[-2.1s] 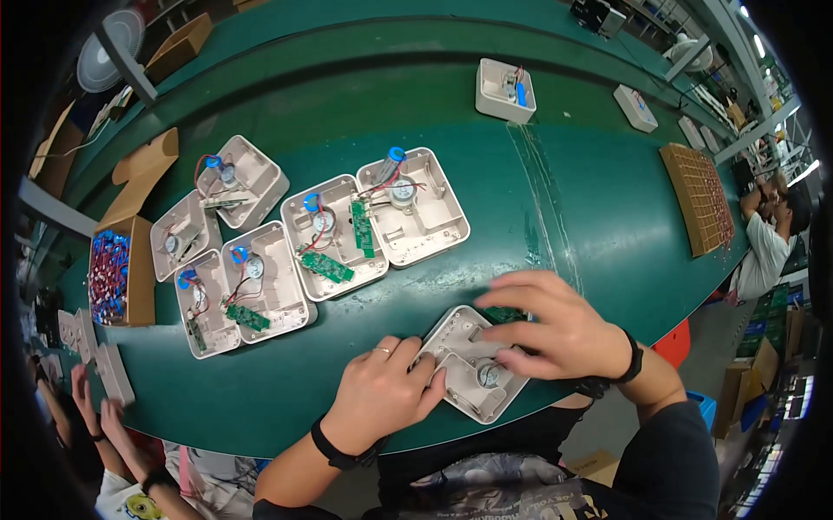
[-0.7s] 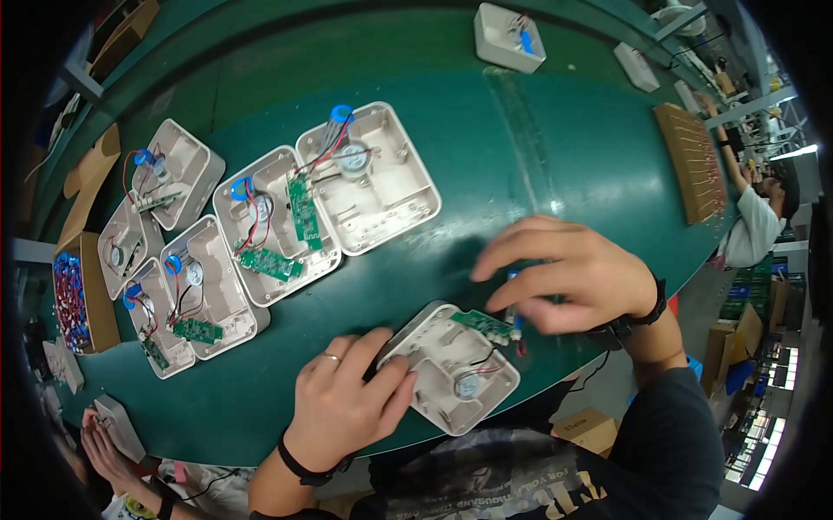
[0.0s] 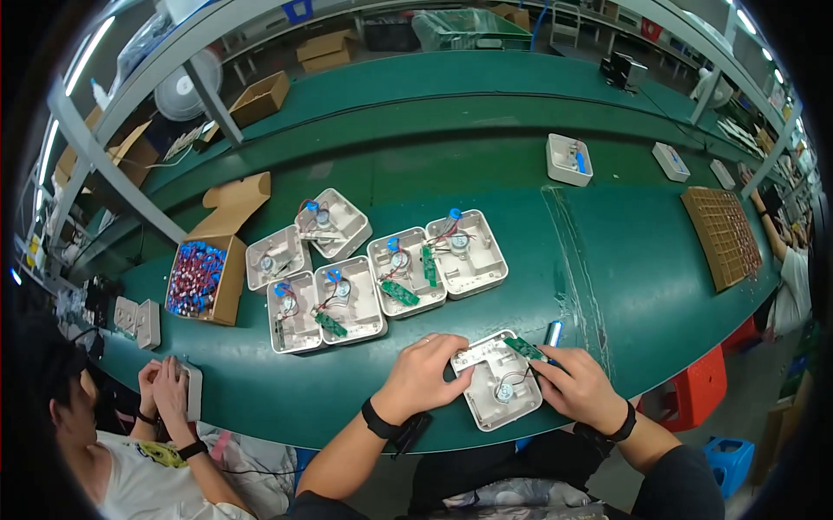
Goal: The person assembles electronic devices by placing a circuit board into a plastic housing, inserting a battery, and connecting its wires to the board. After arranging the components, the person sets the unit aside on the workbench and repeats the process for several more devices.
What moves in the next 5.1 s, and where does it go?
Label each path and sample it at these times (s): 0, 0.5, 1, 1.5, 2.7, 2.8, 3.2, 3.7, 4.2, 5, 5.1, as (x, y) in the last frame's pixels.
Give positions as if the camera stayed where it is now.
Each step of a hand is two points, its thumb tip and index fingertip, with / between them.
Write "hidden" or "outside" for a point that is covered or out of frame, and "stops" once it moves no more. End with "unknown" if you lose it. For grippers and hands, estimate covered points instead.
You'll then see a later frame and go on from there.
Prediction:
white plastic housing: (497, 380) (498, 380) (499, 390) (499, 396) (499, 396) (499, 396) (499, 396) (487, 376) (482, 375) (490, 378) (492, 377)
green circuit board: (526, 348) (535, 352) (518, 339) (482, 362) (483, 360) (483, 360) (484, 358) (470, 345) stops
blue battery with wires: (552, 335) (552, 335) (552, 335) (552, 335) (552, 335) (552, 335) (552, 335) (552, 335) (552, 335) (513, 360) (513, 358)
left hand: (468, 370)/(462, 348) (469, 373)/(470, 346) (473, 372)/(478, 344) (472, 373)/(473, 356) (474, 374)/(474, 365) (473, 373)/(473, 365) (472, 373)/(474, 367) (457, 363)/(455, 359) stops
right hand: (544, 383)/(534, 365) (551, 367)/(551, 358) (538, 353)/(539, 343) (517, 365)/(512, 359) (510, 365)/(507, 360) (509, 364)/(506, 362) (510, 364)/(506, 358) (509, 372)/(504, 353) (487, 389)/(485, 370) (515, 371)/(512, 348) (508, 377)/(507, 351)

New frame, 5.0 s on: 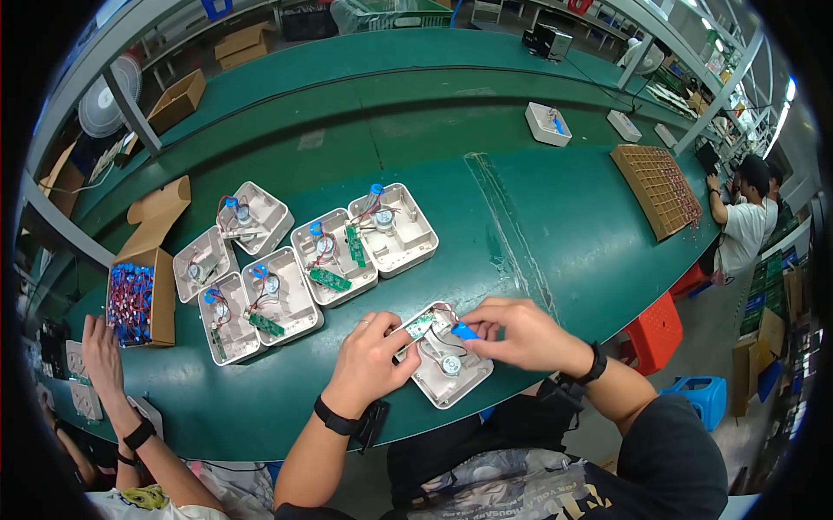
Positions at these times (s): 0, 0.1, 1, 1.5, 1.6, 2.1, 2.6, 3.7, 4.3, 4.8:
white plastic housing: (444, 356) (445, 355) (450, 355) (448, 354) (447, 354) (446, 352) (447, 351) (456, 122) (504, 118) (504, 118)
blue battery with wires: (466, 334) (466, 333) (466, 328) (453, 330) (451, 333) (462, 341) (463, 341) (470, 122) (514, 118) (514, 118)
white plastic housing: (393, 230) (393, 230) (393, 230) (393, 230) (393, 230) (393, 230) (393, 230) (418, 306) (414, 344) (421, 346)
green circuit board: (355, 246) (355, 246) (355, 246) (355, 246) (355, 246) (355, 246) (355, 246) (369, 274) (370, 320) (420, 309)
blue battery with wires: (375, 195) (375, 195) (375, 195) (375, 195) (375, 195) (375, 195) (375, 195) (429, 268) (442, 314) (482, 281)
left hand: (412, 347)/(405, 345) (413, 346)/(406, 343) (439, 359)/(445, 338) (438, 355)/(440, 337) (439, 354)/(439, 338) (415, 345)/(413, 332) (398, 331)/(395, 321) (412, 370)/(403, 339) (410, 392)/(366, 332) (403, 397)/(376, 327)
right hand: (469, 346)/(462, 322) (463, 353)/(457, 326) (466, 342)/(463, 317) (462, 341)/(456, 323) (464, 344)/(458, 327) (471, 370)/(468, 339) (483, 384)/(477, 358) (469, 142)/(474, 133) (445, 324)/(428, 306) (481, 294)/(464, 277)

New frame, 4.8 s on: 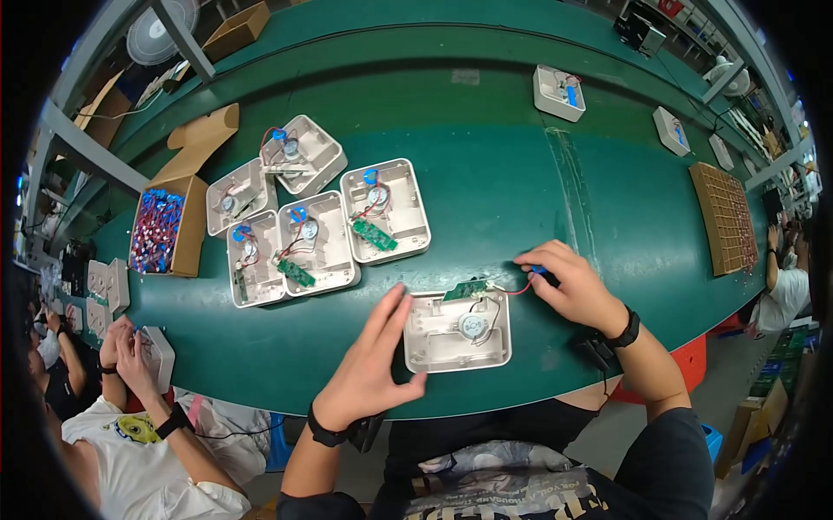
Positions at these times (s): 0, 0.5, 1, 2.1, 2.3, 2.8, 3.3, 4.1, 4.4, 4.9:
white plastic housing: (457, 330) (481, 335) (488, 339) (473, 369) (475, 368) (476, 369) (476, 368) (480, 352) stops
green circuit board: (465, 290) (489, 297) (482, 307) (454, 333) (454, 334) (460, 328) (461, 327) stops
left hand: (424, 376)/(412, 297) (465, 309)/(467, 282) (452, 312)/(453, 290) (454, 348)/(454, 316) (455, 348)/(458, 324) (454, 347)/(453, 340) (455, 347)/(455, 341) (446, 344)/(445, 338) unknown
right hand: (531, 283)/(518, 262) (517, 311)/(502, 298) (508, 321)/(497, 309) (493, 337)/(486, 325) (495, 336)/(489, 327) (496, 337)/(494, 328) (500, 335)/(493, 327) (486, 373)/(485, 346) (484, 378)/(484, 347) (509, 357)/(507, 326)

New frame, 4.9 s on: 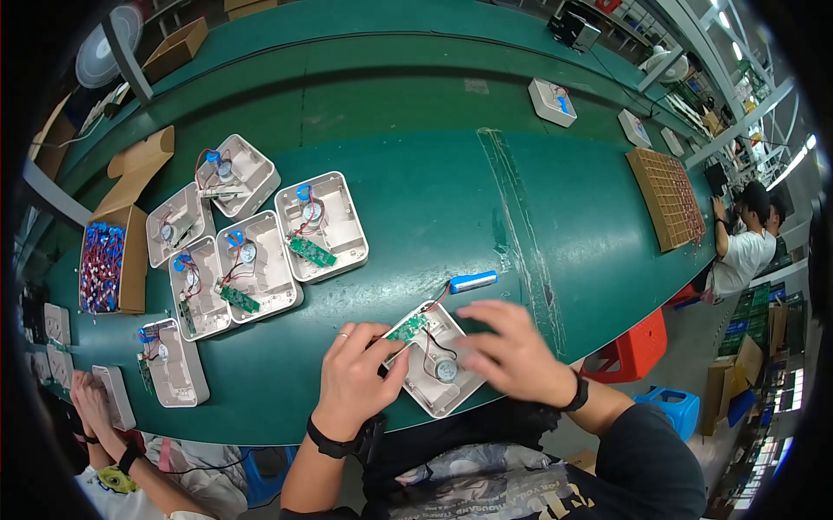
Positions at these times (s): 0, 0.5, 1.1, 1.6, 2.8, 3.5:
white plastic housing: (437, 359) (435, 362) (428, 367) (435, 364) (438, 96) (465, 96)
blue battery with wires: (472, 281) (478, 303) (454, 343) (455, 341) (456, 95) (482, 97)
white plastic housing: (321, 226) (321, 226) (321, 226) (321, 226) (321, 226) (385, 343)
green circuit board: (312, 251) (312, 251) (312, 251) (312, 251) (312, 251) (359, 332)
blue battery with wires: (303, 192) (303, 192) (303, 192) (303, 192) (303, 192) (412, 311)
left hand: (400, 353)/(398, 348) (401, 351)/(396, 347) (404, 351)/(399, 347) (405, 347)/(398, 343) (437, 509)/(513, 517) (349, 334)/(337, 333)
right hand: (466, 358)/(458, 328) (473, 315)/(463, 294) (454, 358)/(447, 327) (472, 394)/(462, 358) (452, 131)/(451, 108) (412, 322)/(400, 301)

